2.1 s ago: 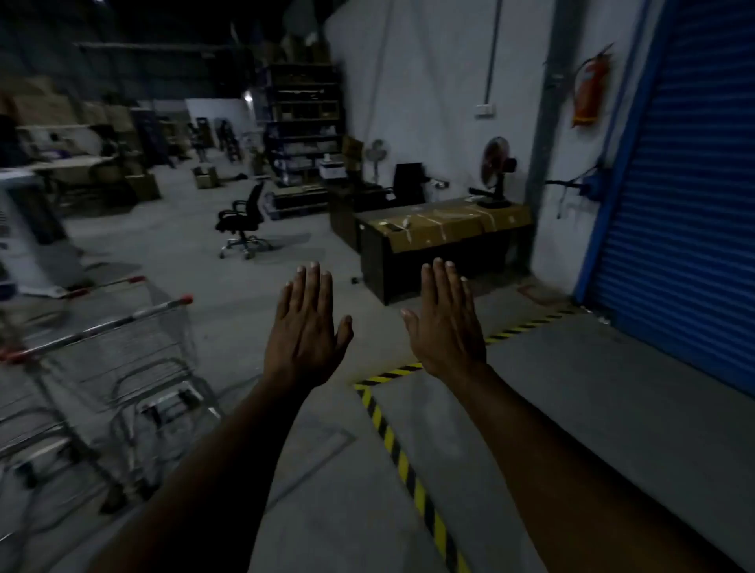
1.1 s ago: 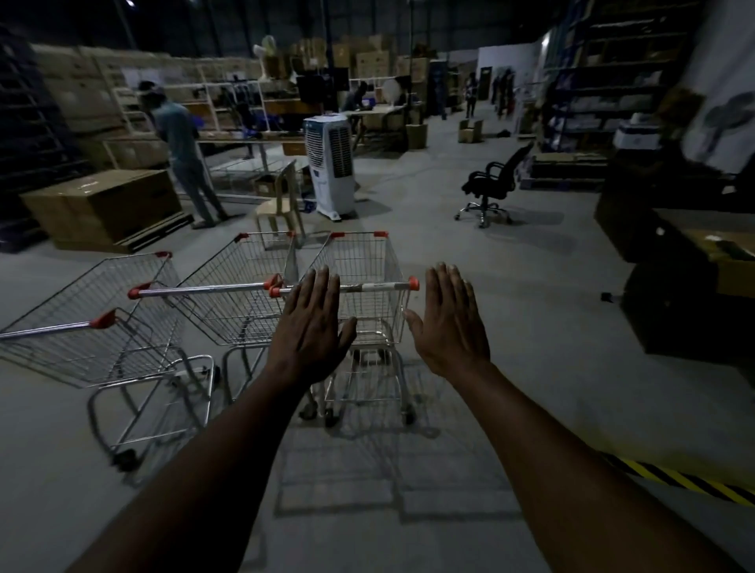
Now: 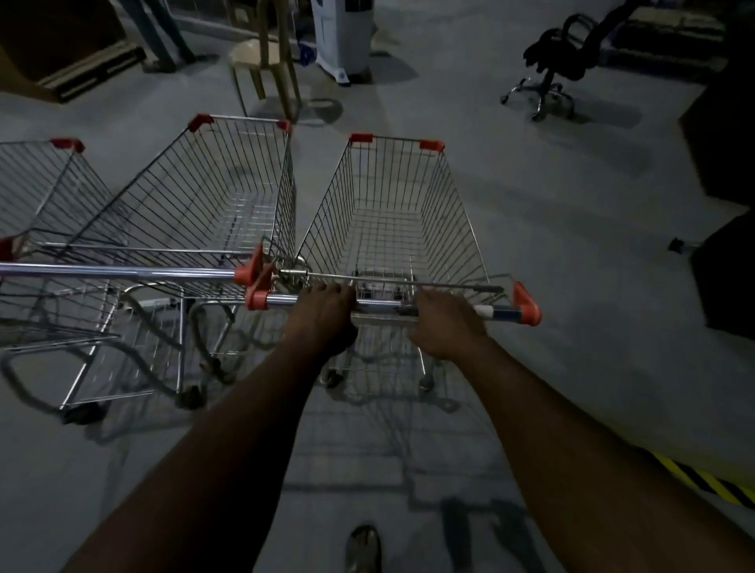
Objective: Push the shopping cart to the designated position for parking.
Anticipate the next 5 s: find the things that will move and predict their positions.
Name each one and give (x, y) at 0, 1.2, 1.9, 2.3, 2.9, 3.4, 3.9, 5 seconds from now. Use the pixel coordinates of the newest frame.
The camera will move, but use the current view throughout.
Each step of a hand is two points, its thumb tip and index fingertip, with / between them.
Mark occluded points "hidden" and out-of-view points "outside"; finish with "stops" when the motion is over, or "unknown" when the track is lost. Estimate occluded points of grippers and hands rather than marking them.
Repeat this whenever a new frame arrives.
metal shopping cart with red corners and white handle label: (389, 236) (411, 453) outside outside outside outside outside outside
left hand: (351, 323)/(349, 298) outside unknown
right hand: (413, 327)/(417, 304) outside unknown

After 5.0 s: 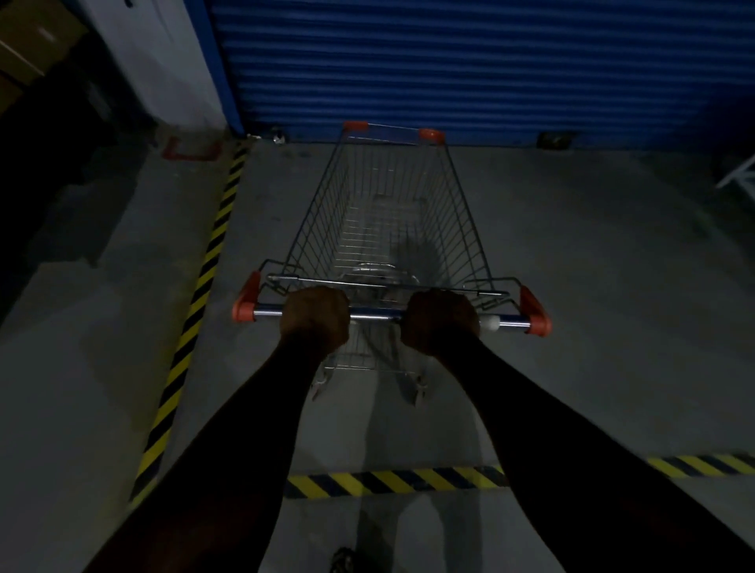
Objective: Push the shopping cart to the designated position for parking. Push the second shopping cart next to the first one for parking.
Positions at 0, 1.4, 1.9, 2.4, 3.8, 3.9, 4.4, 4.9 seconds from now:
metal shopping cart with red corners and white handle label: (389, 230) (365, 262) (337, 285) stops
left hand: (332, 316)/(327, 321) (365, 431)/(342, 374) outside unknown
right hand: (403, 322)/(418, 315) (406, 413)/(420, 366) outside unknown

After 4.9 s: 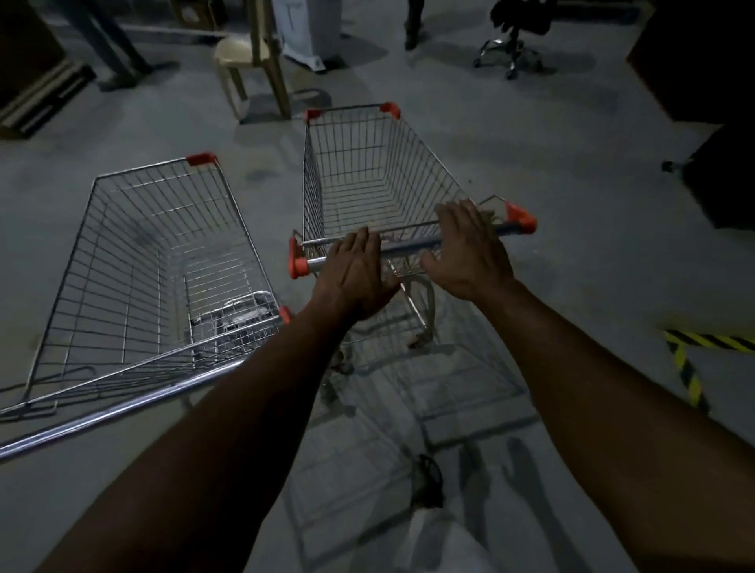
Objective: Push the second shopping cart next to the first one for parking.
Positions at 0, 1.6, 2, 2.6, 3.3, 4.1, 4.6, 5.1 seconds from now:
metal shopping cart with two red front corners: (372, 195) (557, 412) outside outside hidden hidden hidden outside
left hand: (399, 274)/(372, 229) outside outside unknown

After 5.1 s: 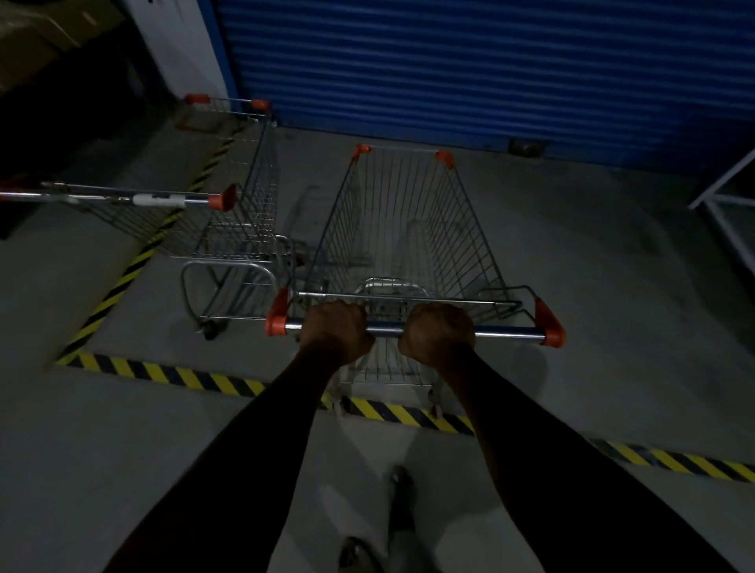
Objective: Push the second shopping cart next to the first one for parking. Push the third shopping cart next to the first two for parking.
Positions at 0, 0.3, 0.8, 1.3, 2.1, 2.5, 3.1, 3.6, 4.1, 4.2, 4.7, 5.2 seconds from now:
metal shopping cart with two red front corners: (401, 242) (391, 207) (386, 168) (385, 166) (363, 181) (368, 174) (357, 215) stops
left hand: (369, 329)/(352, 314) (359, 275)/(344, 265) (347, 212)/(337, 204) (330, 202)/(324, 197) (316, 225)/(309, 218) (315, 228)/(316, 202) (322, 143)/(301, 101) (101, 321)/(18, 241) unknown
right hand: (408, 347)/(423, 337) (388, 277)/(401, 270) (370, 216)/(380, 213) (359, 204)/(375, 202) (346, 231)/(360, 231) (337, 236)/(361, 212) (365, 153)/(400, 109) (183, 292)/(220, 193) unknown

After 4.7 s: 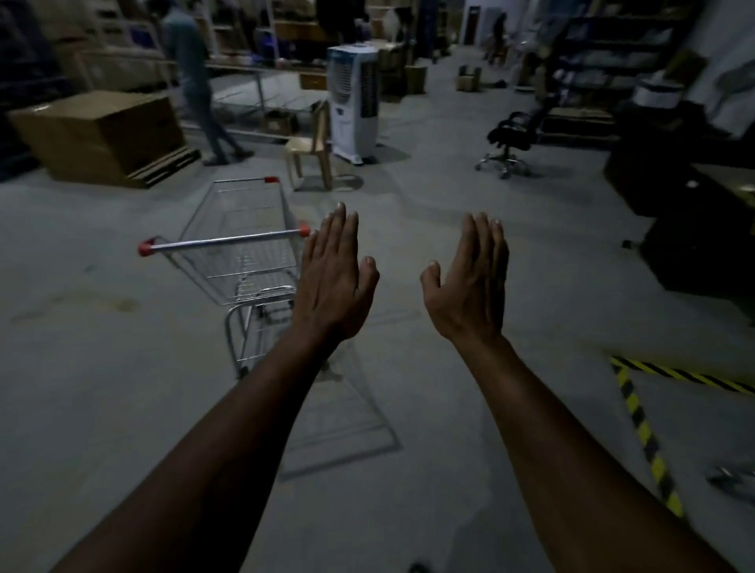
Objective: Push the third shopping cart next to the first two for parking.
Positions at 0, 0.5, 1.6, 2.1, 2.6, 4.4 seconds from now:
metal shopping cart with one red front corner: (242, 248) (242, 248) (256, 238) (258, 255) (271, 283) outside
left hand: (366, 257)/(349, 213) (231, 205)/(208, 173) (211, 251)/(206, 245) (202, 277)/(198, 271) (200, 338)/(197, 333) outside
right hand: (436, 263)/(473, 218) (283, 216)/(299, 177) (222, 253)/(235, 238) (226, 271)/(238, 268) (237, 328)/(242, 324) unknown

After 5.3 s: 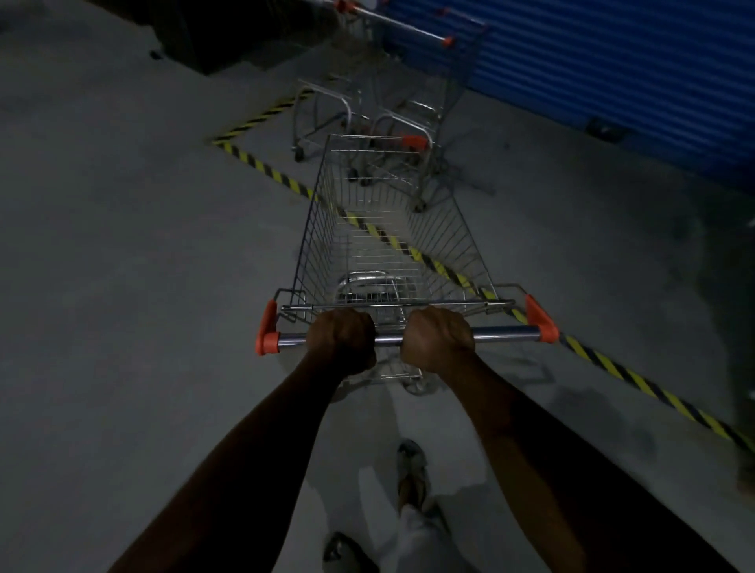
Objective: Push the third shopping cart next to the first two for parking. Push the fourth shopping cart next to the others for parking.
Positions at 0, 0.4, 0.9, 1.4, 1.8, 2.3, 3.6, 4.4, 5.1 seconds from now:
metal shopping cart with one red front corner: (380, 242) (463, 239) (542, 192) (558, 156) (548, 105) (535, 70) (555, 39) outside outside
left hand: (367, 344)/(362, 337) (418, 327)/(411, 319) (482, 266)/(474, 258) (506, 208)/(498, 203) (504, 154)/(498, 151) (498, 117)/(496, 115) (523, 73)/(520, 71) outside outside
right hand: (410, 346)/(413, 338) (462, 331)/(468, 334) (520, 271)/(523, 271) unknown

